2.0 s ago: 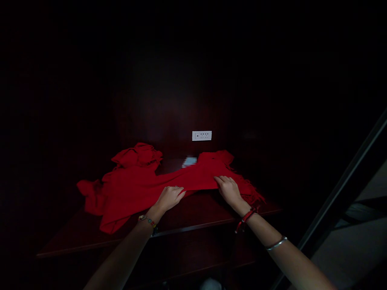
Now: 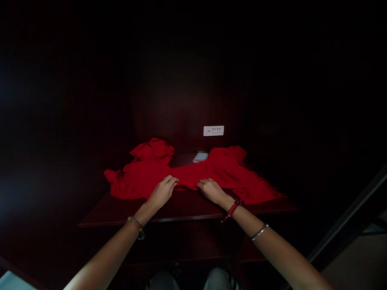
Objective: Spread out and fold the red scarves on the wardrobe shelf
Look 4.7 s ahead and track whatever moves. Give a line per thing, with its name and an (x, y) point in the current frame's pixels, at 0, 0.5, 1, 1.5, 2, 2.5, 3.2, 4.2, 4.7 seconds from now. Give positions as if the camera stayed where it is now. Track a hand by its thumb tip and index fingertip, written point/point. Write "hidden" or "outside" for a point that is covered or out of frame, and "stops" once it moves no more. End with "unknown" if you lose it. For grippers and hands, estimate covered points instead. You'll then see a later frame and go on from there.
long red fringed scarf: (187, 175) (189, 171) (191, 172) (187, 169) (189, 171) (194, 169) (195, 173) (195, 171) (196, 179)
left hand: (176, 183)/(179, 182) (175, 178)/(178, 174) (174, 171)/(171, 162) (161, 180)/(172, 170) (152, 160)/(156, 155) (187, 171)/(188, 164) (190, 168)/(191, 166) (178, 165)/(180, 163) (180, 168)/(181, 165)
right hand: (199, 189)/(194, 186) (221, 167)/(216, 165) (226, 174)/(221, 169) (202, 170)/(199, 170) (212, 160)/(213, 155) (214, 160)/(212, 156) (205, 162)/(202, 162) (222, 153)/(221, 154) (227, 155)/(227, 152)

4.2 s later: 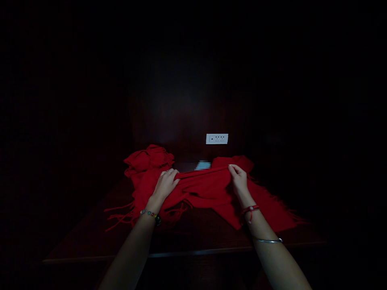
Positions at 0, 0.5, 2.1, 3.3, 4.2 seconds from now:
long red fringed scarf: (197, 187) (198, 196) (196, 196) (199, 190) (181, 208)
left hand: (178, 179)/(179, 176) (179, 182)/(181, 178) (178, 173)/(179, 173) (166, 156)/(170, 157) (163, 204)/(168, 181)
right hand: (229, 166)/(227, 166) (234, 168)/(234, 164) (209, 189)/(207, 191) (221, 171)/(217, 159) (191, 204)/(188, 197)

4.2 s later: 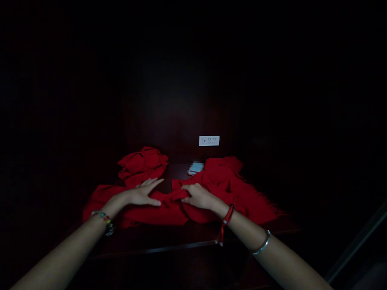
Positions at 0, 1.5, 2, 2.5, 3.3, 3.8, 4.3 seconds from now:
long red fringed scarf: (175, 206) (184, 201) (182, 202) (182, 205) (180, 203) (183, 205) (180, 200)
right hand: (185, 202)/(182, 196) (217, 200)/(214, 197) (213, 176)/(211, 174) (212, 173)/(210, 172) (214, 169)/(214, 168) (207, 168)/(206, 169) (222, 182)/(220, 178)

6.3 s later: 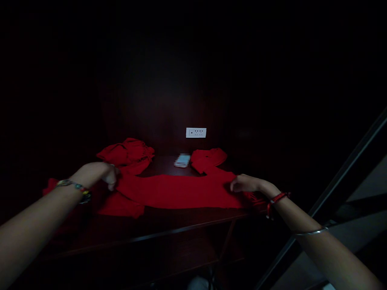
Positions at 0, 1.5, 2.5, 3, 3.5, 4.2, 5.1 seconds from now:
long red fringed scarf: (160, 192) (164, 197) (169, 176) (166, 178) (169, 171) (168, 189) (157, 183)
right hand: (235, 188)/(230, 191) (232, 185)/(226, 187) (236, 164)/(237, 169) (241, 156)/(238, 155) (248, 145)/(244, 146) (221, 168)/(216, 163) (216, 186)/(211, 183)

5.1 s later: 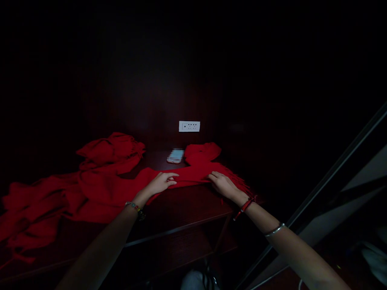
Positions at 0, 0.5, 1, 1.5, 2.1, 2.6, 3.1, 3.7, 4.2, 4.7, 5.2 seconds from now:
long red fringed scarf: (148, 182) (146, 179) (142, 179) (164, 163) (165, 180) (171, 185) (170, 182) (168, 177) (166, 180) (164, 154) (161, 182)
left hand: (176, 182)/(179, 177) (177, 187)/(180, 180) (173, 178)/(172, 179) (170, 151)/(168, 156) (160, 160)/(158, 164) (164, 176)/(157, 175) (163, 167)/(159, 166) (161, 160)/(156, 165) (163, 166)/(156, 167) (167, 155)/(166, 155) unknown
right hand: (211, 182)/(206, 180) (214, 175)/(211, 173) (221, 173)/(219, 173) (234, 149)/(229, 151) (239, 155)/(235, 158) (246, 152)/(240, 154) (244, 152)/(240, 156) (237, 155)/(234, 157) (234, 157)/(232, 159) (235, 142)/(231, 141) (244, 180)/(239, 183)

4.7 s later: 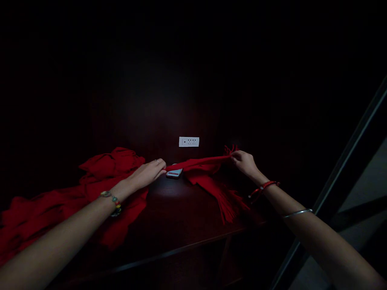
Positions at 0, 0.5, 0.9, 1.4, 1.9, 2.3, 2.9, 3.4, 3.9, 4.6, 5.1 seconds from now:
long red fringed scarf: (163, 170) (159, 197) (141, 206) (141, 206) (141, 206) (141, 206) (141, 206) (141, 206) (141, 206) (142, 203) (143, 204)
right hand: (233, 158)/(229, 157) (244, 197)/(239, 200) (197, 194)/(197, 184) (187, 199)/(187, 188) (187, 204)/(183, 195) (185, 213)/(182, 203) (177, 223)/(173, 211) (181, 212)/(182, 201) (187, 207)/(188, 198) (187, 212)/(186, 207) (189, 209)/(186, 204)

